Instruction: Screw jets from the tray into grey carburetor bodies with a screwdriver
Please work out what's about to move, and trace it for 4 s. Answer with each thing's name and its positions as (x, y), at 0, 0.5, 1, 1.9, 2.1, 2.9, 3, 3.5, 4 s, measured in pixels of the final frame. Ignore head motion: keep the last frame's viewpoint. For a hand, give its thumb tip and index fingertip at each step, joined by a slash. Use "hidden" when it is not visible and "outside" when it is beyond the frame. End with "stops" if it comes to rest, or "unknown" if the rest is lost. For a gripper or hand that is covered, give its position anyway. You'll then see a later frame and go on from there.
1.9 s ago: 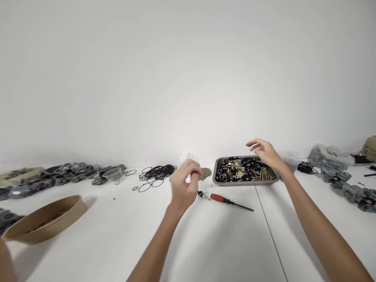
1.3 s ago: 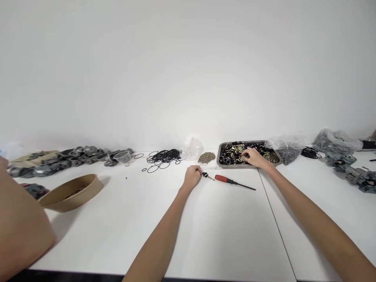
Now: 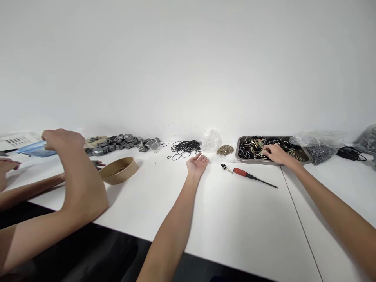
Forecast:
left hand: (203, 155)/(202, 155) (203, 157)/(200, 156) (203, 159)/(194, 162) (204, 159)/(196, 162) (204, 159)/(196, 162) (186, 149)/(208, 142) stops

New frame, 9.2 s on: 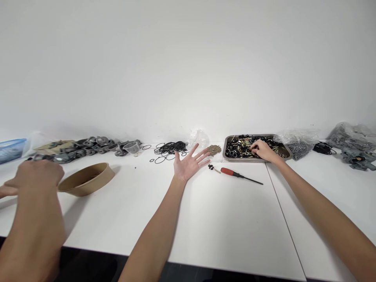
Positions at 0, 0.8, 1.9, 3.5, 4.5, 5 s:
left hand: (175, 148)/(198, 144) (174, 149)/(197, 143) (174, 149)/(197, 143) (177, 147)/(199, 144) (195, 156)/(191, 162) (202, 157)/(198, 162)

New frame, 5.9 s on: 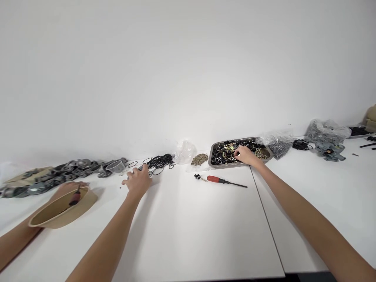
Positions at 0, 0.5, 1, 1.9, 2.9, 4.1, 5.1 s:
grey carburetor body: (140, 172) (182, 171) (239, 200) (237, 211) (234, 212) stops
brass shaft with black lever: (200, 178) (200, 178) (200, 178) (200, 179) (207, 212) (222, 212) (221, 215)
left hand: (156, 168)/(148, 171) (186, 170)/(178, 164) (232, 204)/(230, 189) (202, 171)/(199, 169) (208, 212)/(204, 218) (219, 218)/(219, 216) (219, 220)/(221, 215)
right hand: (235, 156)/(234, 158) (235, 156)/(234, 159) (235, 156)/(234, 158) (238, 148)/(236, 146) (223, 194)/(222, 201) (223, 194)/(225, 202) (222, 196)/(223, 205)

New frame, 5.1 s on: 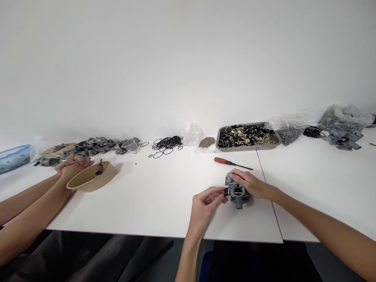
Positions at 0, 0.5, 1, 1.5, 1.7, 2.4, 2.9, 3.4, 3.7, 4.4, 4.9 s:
red-handled screwdriver: (230, 163) (230, 163) (230, 163) (230, 163) (230, 163) (230, 163) (227, 161) (184, 148) (187, 146) (190, 146) (192, 145)
left hand: (226, 194)/(227, 190) (222, 195)/(224, 190) (222, 189)/(224, 191) (223, 189)/(224, 190) (224, 189)/(226, 194) (219, 184)/(221, 174) (220, 160)/(216, 159) (176, 141)/(175, 143) (178, 140)/(177, 143) (180, 138)/(178, 143) (182, 137)/(180, 142)
right hand: (229, 175)/(230, 183) (229, 174)/(230, 182) (229, 174)/(230, 183) (229, 175)/(230, 183) (229, 174)/(230, 183) (231, 171)/(231, 180) (230, 174)/(229, 181) (251, 136)/(250, 135) (247, 140)/(247, 141) (238, 150)/(240, 149) (236, 188)/(238, 192)

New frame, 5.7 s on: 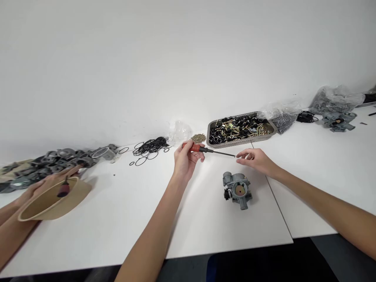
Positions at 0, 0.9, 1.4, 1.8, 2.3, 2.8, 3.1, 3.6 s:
red-handled screwdriver: (207, 150) (212, 153) (213, 153) (214, 154) (208, 150) (197, 148) (209, 156) (218, 161)
left hand: (194, 138)/(193, 145) (202, 139)/(198, 146) (202, 138)/(200, 146) (206, 141)/(202, 146) (200, 133)/(196, 137) (193, 121)/(196, 127) (214, 137)/(216, 137) (231, 151)/(229, 148)
right hand: (236, 160)/(237, 159) (237, 163)/(241, 165) (239, 165)/(243, 167) (240, 165)/(244, 167) (235, 164)/(240, 165) (234, 214)/(218, 196) (233, 213)/(220, 198) (234, 213)/(221, 197)

